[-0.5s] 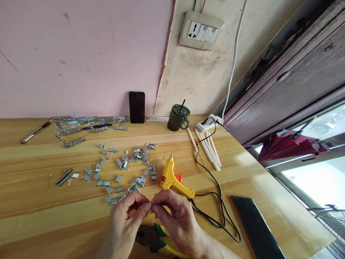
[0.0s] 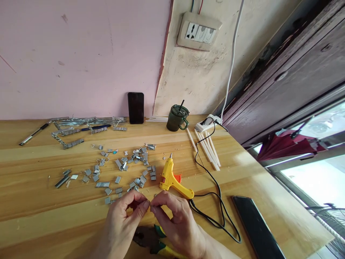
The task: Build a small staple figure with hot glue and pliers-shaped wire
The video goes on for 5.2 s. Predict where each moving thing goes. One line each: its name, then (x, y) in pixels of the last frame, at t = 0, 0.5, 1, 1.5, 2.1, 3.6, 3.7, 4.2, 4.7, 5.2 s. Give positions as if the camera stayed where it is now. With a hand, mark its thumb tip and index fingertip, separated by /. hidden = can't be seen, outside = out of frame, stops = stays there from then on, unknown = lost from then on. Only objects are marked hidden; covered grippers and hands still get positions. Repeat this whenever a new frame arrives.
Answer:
left hand: (149, 200)/(148, 211) (147, 203)/(148, 211) (153, 206)/(154, 215) (151, 207)/(151, 217) (150, 204)/(147, 216) (148, 206)/(149, 210) (148, 207)/(150, 210) (147, 202)/(147, 208) (143, 202)/(143, 203) (144, 202)/(146, 203)
right hand: (153, 205)/(151, 213) (152, 204)/(148, 210) (153, 208)/(151, 207) (152, 206)/(152, 206) (149, 210)/(152, 205) (154, 196)/(156, 204) (155, 196)/(156, 204) (151, 205)/(152, 210) (153, 201)/(152, 209) (153, 201)/(151, 207)

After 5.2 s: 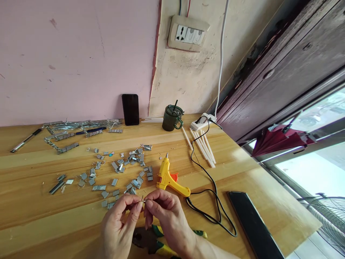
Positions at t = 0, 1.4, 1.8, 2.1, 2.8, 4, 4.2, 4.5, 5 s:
small bent metal wire piece: (143, 201) (144, 200) (144, 201) (146, 205) (143, 231) (145, 220) (145, 223) (144, 226) (150, 218)
left hand: (140, 203)/(142, 204) (143, 202)/(143, 206) (143, 201)/(142, 209) (147, 201)/(142, 214) (140, 231)/(138, 225) (146, 216)/(147, 218) (148, 214)/(150, 218) (148, 221)/(149, 221) (157, 225)/(152, 220)
right hand: (148, 201)/(147, 207) (146, 200)/(147, 207) (148, 203)/(149, 211) (153, 208)/(147, 213) (149, 242)/(145, 241) (158, 218)/(148, 225) (159, 219)/(150, 225) (159, 232)/(147, 234) (158, 217)/(156, 225)

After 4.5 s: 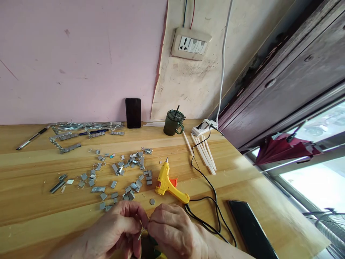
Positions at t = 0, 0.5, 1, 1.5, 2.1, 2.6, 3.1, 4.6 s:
small bent metal wire piece: (141, 230) (147, 223) (150, 209) (149, 206) (150, 207) (150, 217) (153, 233) (156, 225)
left hand: (145, 225)/(146, 225) (154, 230)/(149, 225) (144, 212)/(152, 217) (145, 209)/(149, 206) (147, 210)/(150, 219) (147, 217)/(148, 227) (152, 233)/(149, 233) (152, 218)/(146, 222)
right hand: (156, 237)/(144, 238) (155, 222)/(153, 230) (152, 209)/(152, 216) (152, 203)/(154, 210) (154, 205)/(155, 209) (154, 210)/(155, 215) (154, 221)/(156, 222) (162, 220)/(161, 228)

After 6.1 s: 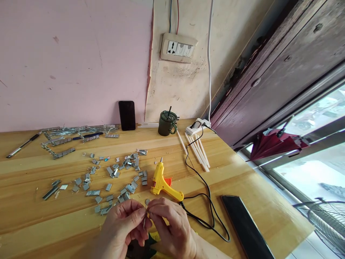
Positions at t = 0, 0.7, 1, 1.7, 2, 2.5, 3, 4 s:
small bent metal wire piece: (146, 217) (145, 214) (145, 213) (147, 210) (148, 207) (148, 208) (147, 208) (148, 214)
left hand: (150, 207)/(147, 217) (137, 218)/(147, 219) (134, 219)/(148, 214) (137, 215)/(150, 211) (140, 210)/(147, 212) (141, 212)/(147, 211) (145, 203)/(144, 209) (151, 210)/(147, 221)
right hand: (154, 215)/(147, 218) (153, 209)/(151, 216) (152, 206)/(150, 217) (154, 206)/(151, 215) (156, 207)/(151, 212) (155, 204)/(150, 212) (151, 211)/(149, 215) (149, 216)/(149, 222)

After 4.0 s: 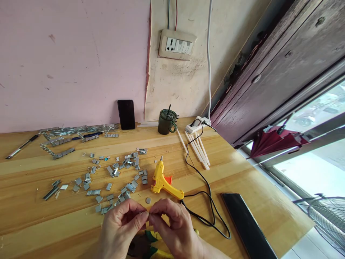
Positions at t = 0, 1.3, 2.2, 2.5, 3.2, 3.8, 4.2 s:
small bent metal wire piece: (148, 213) (149, 209) (149, 211) (149, 211) (151, 237) (142, 228) (142, 223)
left hand: (151, 209)/(147, 219) (149, 208)/(148, 214) (149, 211)/(147, 215) (147, 211)/(147, 220) (145, 228)/(148, 240) (149, 218)/(136, 226) (145, 209)/(136, 227)
right hand: (149, 215)/(149, 221) (150, 212)/(151, 212) (150, 212)/(150, 215) (146, 214)/(149, 219) (152, 238)/(150, 232) (148, 233)/(145, 239) (146, 230)/(146, 235)

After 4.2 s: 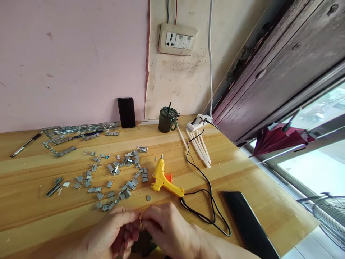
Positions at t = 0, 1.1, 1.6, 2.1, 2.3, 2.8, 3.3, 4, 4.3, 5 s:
small bent metal wire piece: (141, 220) (144, 247) (141, 250) (141, 215) (139, 215) (139, 216) (140, 210) (137, 214) (133, 216) (121, 227)
left hand: (144, 206)/(135, 224) (135, 236)/(143, 245) unknown
right hand: (145, 227)/(145, 232) (149, 247)/(143, 249) outside/(141, 255) (137, 215)/(143, 221) (134, 219)/(139, 223) (136, 220)/(142, 223) (137, 213)/(139, 220) (139, 213)/(144, 225) (134, 211)/(139, 227) (126, 222)/(136, 231)

